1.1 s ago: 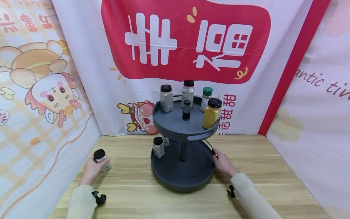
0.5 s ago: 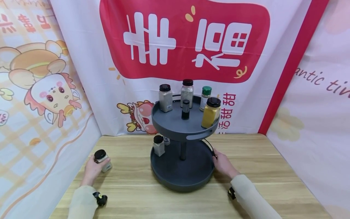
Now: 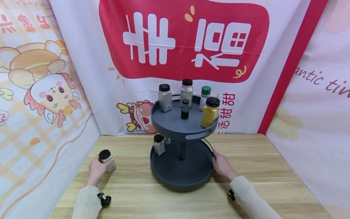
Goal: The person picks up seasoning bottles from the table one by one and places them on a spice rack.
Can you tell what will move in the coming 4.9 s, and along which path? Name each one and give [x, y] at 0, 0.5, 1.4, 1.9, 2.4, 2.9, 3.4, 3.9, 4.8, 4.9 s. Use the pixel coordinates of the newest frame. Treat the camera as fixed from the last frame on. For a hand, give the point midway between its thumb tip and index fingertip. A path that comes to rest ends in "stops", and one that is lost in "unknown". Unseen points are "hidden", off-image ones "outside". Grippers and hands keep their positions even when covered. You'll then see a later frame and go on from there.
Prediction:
clear square seasoning bottle with black cap and pale contents: [107, 161] [115, 160] [127, 155] [133, 151] [138, 150] [144, 148] [153, 148] [155, 150] stops
left hand: [107, 157] [115, 156] [127, 151] [134, 148] [139, 147] [145, 145] [153, 145] [156, 146] stops

